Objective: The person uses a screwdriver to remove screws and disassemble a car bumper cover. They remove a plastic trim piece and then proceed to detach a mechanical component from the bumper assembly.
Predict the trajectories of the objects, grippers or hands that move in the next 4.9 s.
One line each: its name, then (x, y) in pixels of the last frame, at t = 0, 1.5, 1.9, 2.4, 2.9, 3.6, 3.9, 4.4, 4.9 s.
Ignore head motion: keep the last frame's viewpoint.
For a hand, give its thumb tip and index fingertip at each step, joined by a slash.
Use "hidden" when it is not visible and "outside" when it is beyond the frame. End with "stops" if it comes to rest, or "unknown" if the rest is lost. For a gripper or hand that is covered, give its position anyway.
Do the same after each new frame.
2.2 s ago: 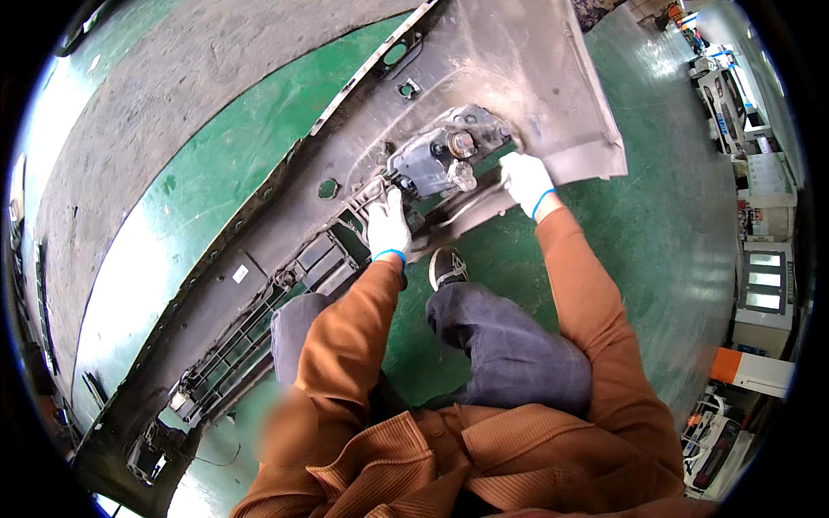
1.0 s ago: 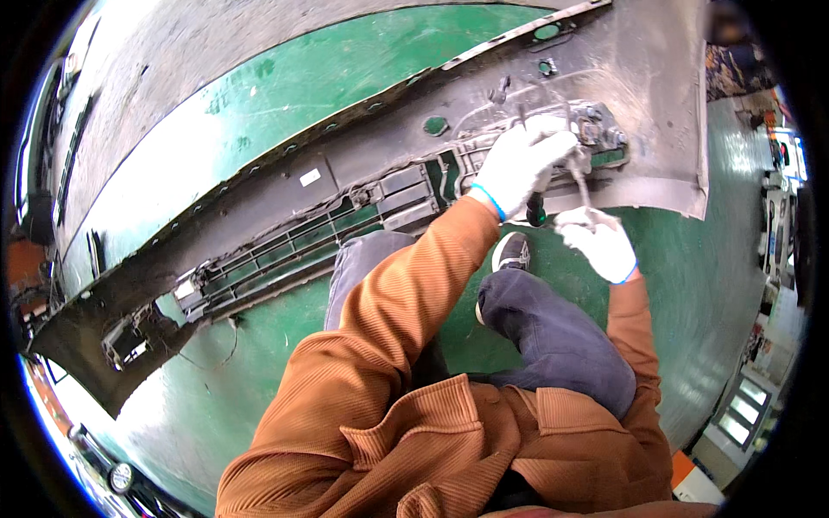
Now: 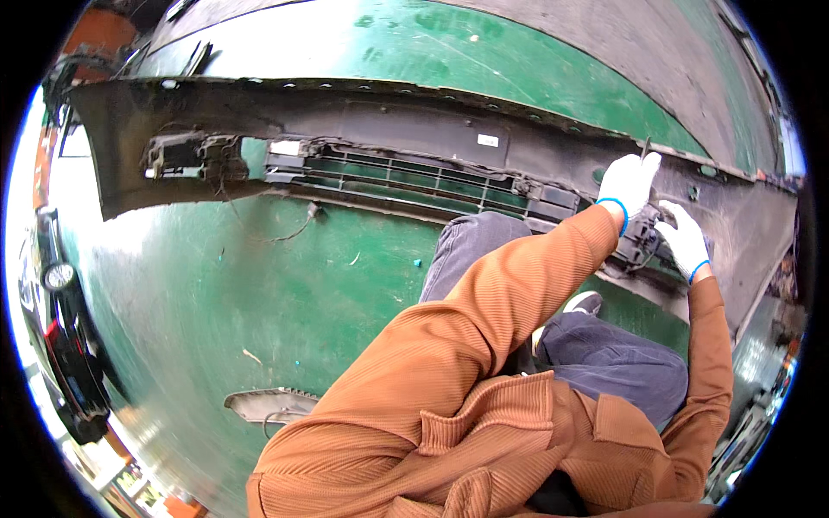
green-handled screwdriver: (645, 153) (587, 161) (487, 128) (479, 131) (470, 129) (458, 138) (460, 135) (442, 125) (202, 146)
left hand: (656, 159)/(645, 174) (553, 112)/(543, 116) (302, 98)/(315, 103) (189, 209)/(198, 226) (222, 193)/(222, 194) (239, 177)/(249, 183) (238, 184)/(252, 198) (254, 166)/(263, 171) (245, 167)/(254, 177)
right hand: (660, 227)/(663, 204) (598, 182)/(589, 157) (504, 131)/(499, 129) (477, 126)/(479, 124) (469, 133)/(466, 122) (465, 139)/(464, 134) (452, 135)/(454, 134) (443, 122)/(449, 123) (203, 128)/(203, 134)

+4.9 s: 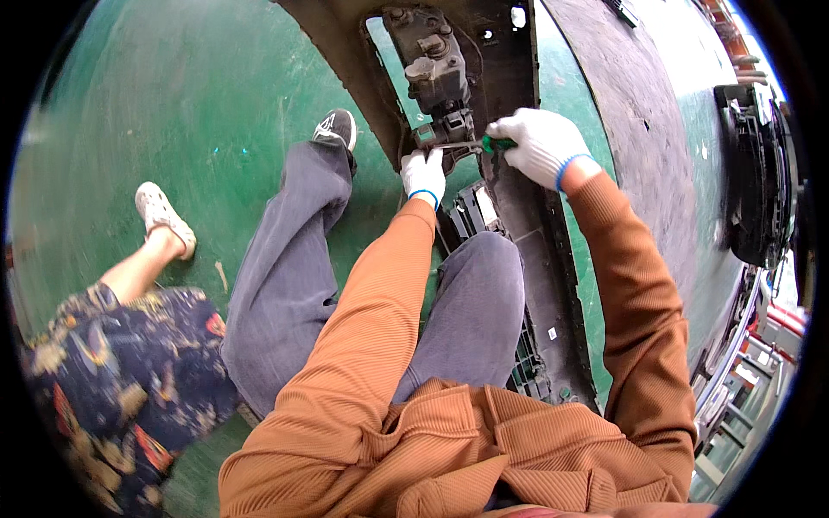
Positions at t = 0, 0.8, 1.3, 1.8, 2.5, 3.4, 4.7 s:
green-handled screwdriver: (484, 144) (437, 131) (442, 125) hidden hidden (471, 144) (440, 134)
left hand: (438, 148)/(425, 155) (439, 148)/(428, 155) (441, 149)/(428, 155) (440, 155)/(441, 153) (438, 150)/(426, 152) (441, 155)/(427, 156) (452, 151)/(445, 155)
right hand: (516, 149)/(500, 136) (456, 110)/(451, 109) (460, 109)/(454, 109) (428, 164)/(437, 162) (419, 145)/(416, 142) (494, 144)/(479, 143) (445, 113)/(437, 112)

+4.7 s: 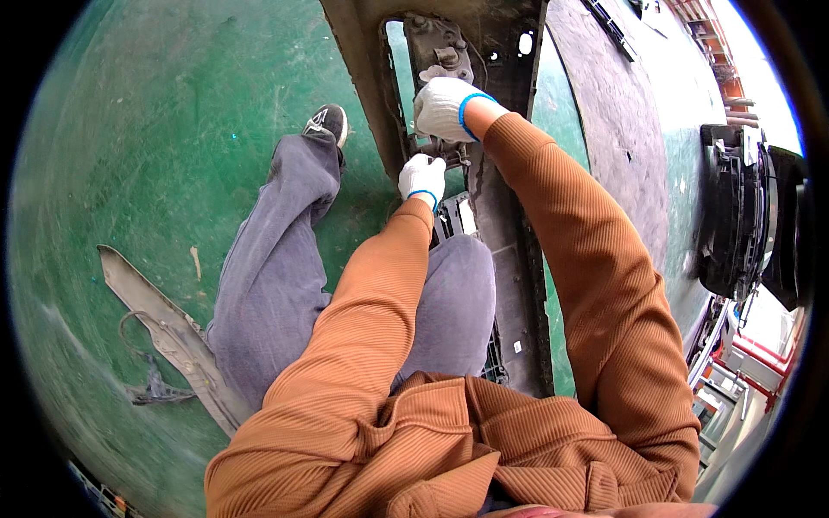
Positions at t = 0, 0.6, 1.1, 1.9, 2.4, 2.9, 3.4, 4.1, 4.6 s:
green-handled screwdriver: (434, 142) (473, 178) (510, 208) (412, 215) (424, 119) (423, 129) (424, 131) (430, 136) (421, 131)
thin wiring harness with connectors: (400, 136) (404, 138) (409, 142) (400, 102) stops
left hand: (440, 161)/(432, 163) (436, 170)/(429, 173) (432, 172)/(412, 165) (453, 163)/(453, 172) (437, 142)/(410, 128) (425, 147)/(402, 129) (431, 147)/(403, 130) (432, 146)/(405, 131) (425, 149)/(397, 129)
right hand: (442, 123)/(434, 121) (486, 196)/(477, 193) (522, 227)/(515, 215) (483, 190)/(475, 191) (454, 149)/(445, 158) (441, 159)/(439, 164) (459, 152)/(448, 159) (467, 156)/(456, 161) (466, 170)/(456, 180)

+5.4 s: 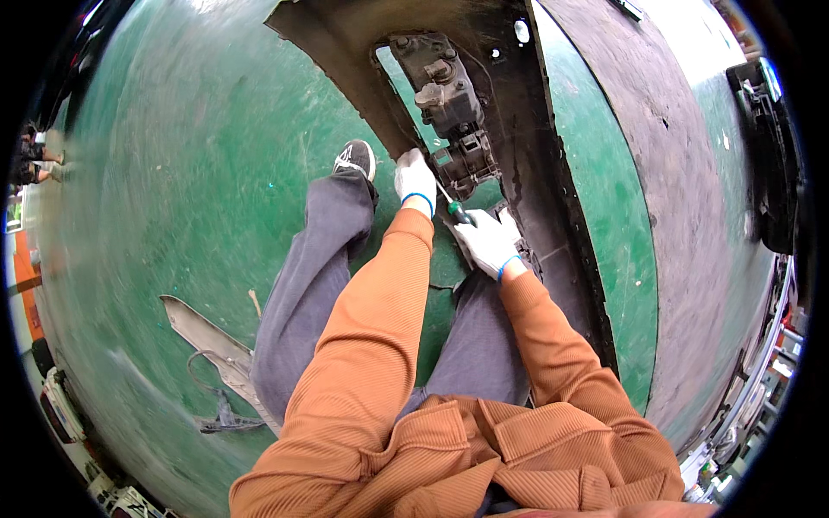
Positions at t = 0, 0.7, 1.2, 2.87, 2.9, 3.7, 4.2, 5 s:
thin wiring harness with connectors: (405, 136) (405, 134) (418, 141) (390, 127) (391, 126) (399, 98) (411, 105) (401, 107)
left hand: (409, 146)/(412, 151) (422, 136)/(416, 146) (429, 137)/(425, 147) (378, 78)/(380, 78) (380, 74)/(382, 77) (393, 59)/(385, 64) (395, 48)/(391, 67) (392, 43)/(392, 54)
right hand: (453, 228)/(458, 217) (452, 230)/(463, 200) (460, 221)/(466, 196) (448, 220)/(453, 211) (450, 220)/(456, 211) (456, 221)/(461, 204) (446, 213)/(451, 210) (422, 210)/(425, 211)

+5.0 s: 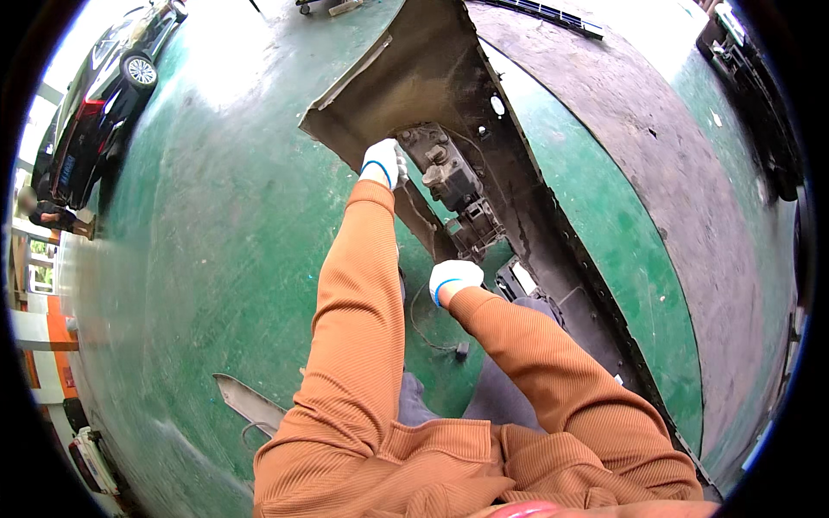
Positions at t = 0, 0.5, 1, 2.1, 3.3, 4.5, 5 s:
green-handled screwdriver: hidden hidden (540, 270) hidden hidden (561, 301) (566, 303)
thin wiring harness with connectors: (409, 197) (401, 197) (394, 193) (470, 144) hidden (409, 185) (413, 193)
left hand: (393, 141)/(395, 152) (390, 133)/(395, 142) (373, 140)/(379, 149) (449, 129)/(436, 129) (437, 132)/(427, 134) (425, 127)/(413, 129) (436, 126)/(425, 125)
right hand: (443, 280)/(446, 281) (451, 285)/(456, 284) (544, 287)/(544, 273) (583, 303)/(589, 300) (576, 307)/(580, 308) (564, 310)/(567, 313) (565, 314)/(567, 316)

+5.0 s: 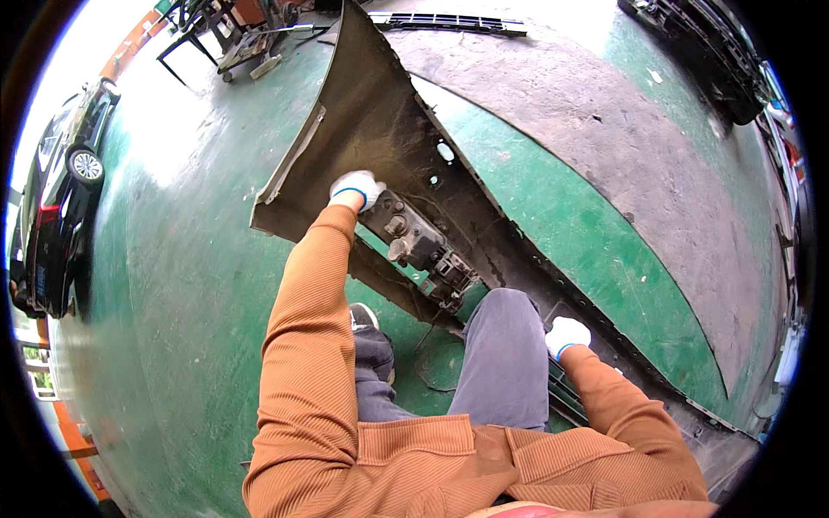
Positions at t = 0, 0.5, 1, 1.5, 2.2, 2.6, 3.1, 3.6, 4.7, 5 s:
thin wiring harness with connectors: (376, 259) (432, 199) (422, 195) (425, 196) (423, 183) (394, 181) (323, 263) (297, 254) (292, 287) (299, 281)
left hand: (381, 186)/(370, 185) (409, 182)/(384, 182) (403, 185)/(379, 178) (413, 184)/(393, 178) (408, 184)/(405, 176) (365, 181)/(357, 171) (279, 188)/(274, 187) (225, 187)/(224, 191) (216, 264)/(221, 269) (225, 248)/(226, 256)
right hand: (552, 332)/(555, 331) (543, 328)/(557, 328) (544, 322)/(562, 319) (547, 321)/(562, 317) (553, 313)/(559, 310) (548, 314)/(552, 310) (549, 314)/(552, 312) (550, 313)/(556, 310) (551, 321)/(553, 320) (554, 319)/(555, 319)

